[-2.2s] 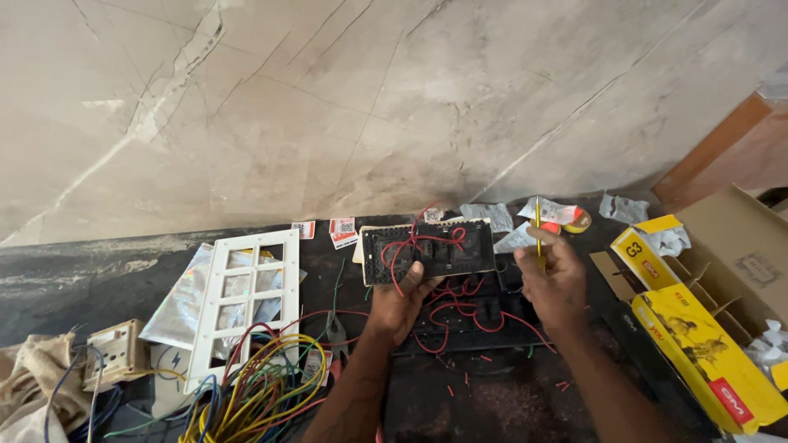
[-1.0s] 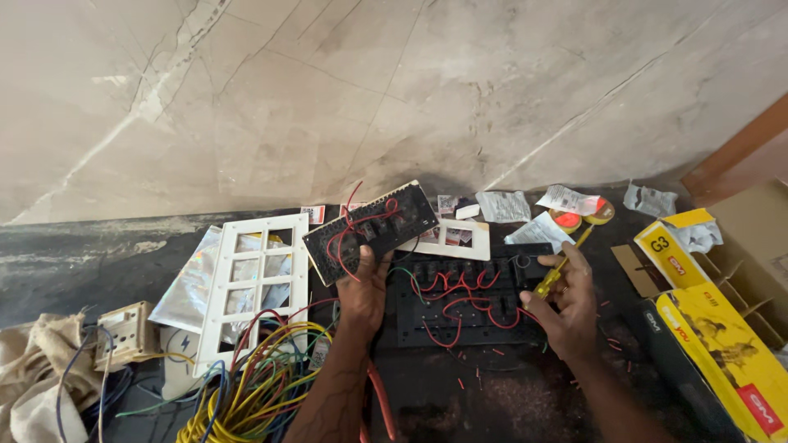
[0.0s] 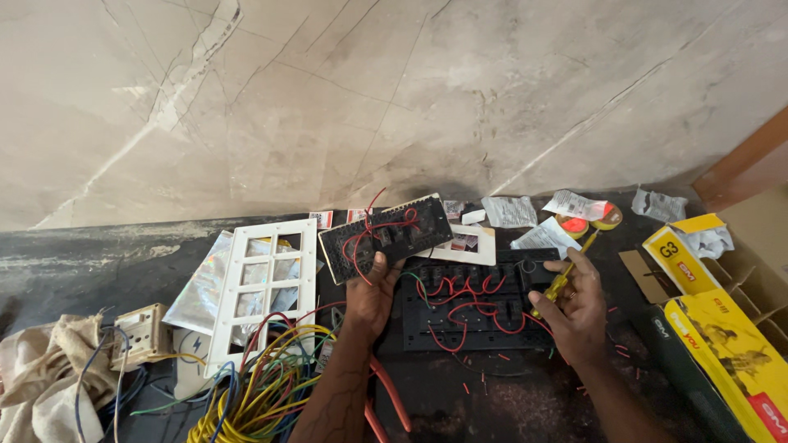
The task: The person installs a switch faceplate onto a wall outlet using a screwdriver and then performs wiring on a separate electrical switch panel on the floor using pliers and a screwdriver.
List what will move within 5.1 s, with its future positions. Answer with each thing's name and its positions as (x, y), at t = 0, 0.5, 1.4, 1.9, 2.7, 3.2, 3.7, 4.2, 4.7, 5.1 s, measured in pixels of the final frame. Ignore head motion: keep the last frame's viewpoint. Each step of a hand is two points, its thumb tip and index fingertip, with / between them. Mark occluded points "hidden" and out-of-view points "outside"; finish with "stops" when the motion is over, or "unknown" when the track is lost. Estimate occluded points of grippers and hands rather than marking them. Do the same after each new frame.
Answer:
yellow screwdriver: (565, 272) (565, 273) (532, 251) (495, 271) (484, 268) (527, 277) stops
right hand: (534, 297)/(568, 252) (532, 296)/(565, 253) (505, 291)/(535, 233) (494, 287)/(493, 246) (484, 278)/(493, 260) (521, 261)/(498, 268) (519, 259)/(499, 264) (513, 260)/(496, 265) (508, 262)/(495, 268) (506, 267)/(497, 271)

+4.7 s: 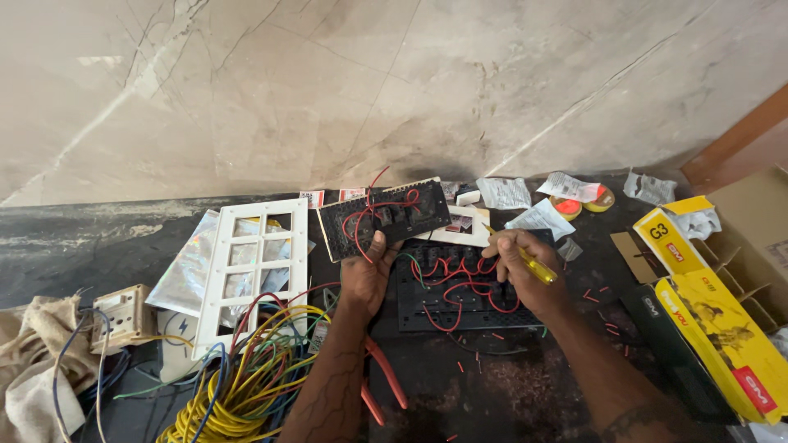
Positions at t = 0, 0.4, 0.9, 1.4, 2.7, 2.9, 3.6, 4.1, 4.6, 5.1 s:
right hand: (505, 239)/(491, 246) (502, 245)/(493, 249) (500, 246)/(490, 247) (494, 245)/(488, 245) (499, 245)/(494, 247) (499, 245)/(495, 247) (497, 247)/(494, 249) (496, 248)/(495, 252) (499, 248)/(494, 250) (542, 239)/(501, 238)

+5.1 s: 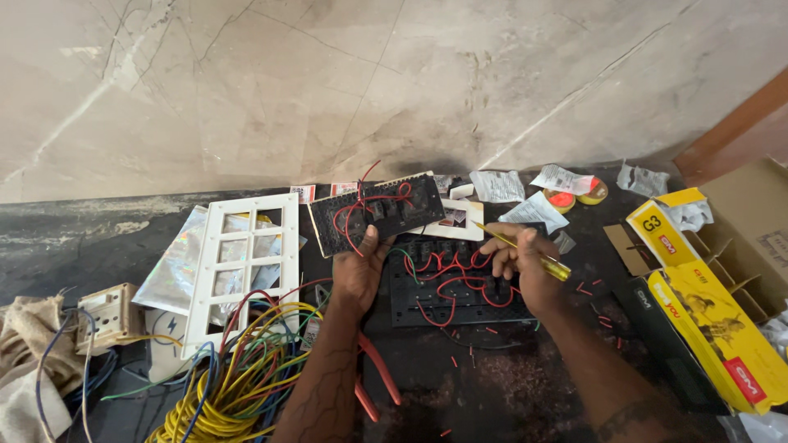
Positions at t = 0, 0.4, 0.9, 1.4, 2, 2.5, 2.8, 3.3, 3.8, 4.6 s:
yellow screwdriver: (522, 250) (532, 250) (519, 251) (546, 257) (524, 270) (516, 279) stops
right hand: (532, 232)/(491, 231) (549, 231)/(498, 232) (544, 230)/(502, 243) (548, 255)/(529, 239) (542, 273)/(511, 255) (533, 279)/(502, 265) stops

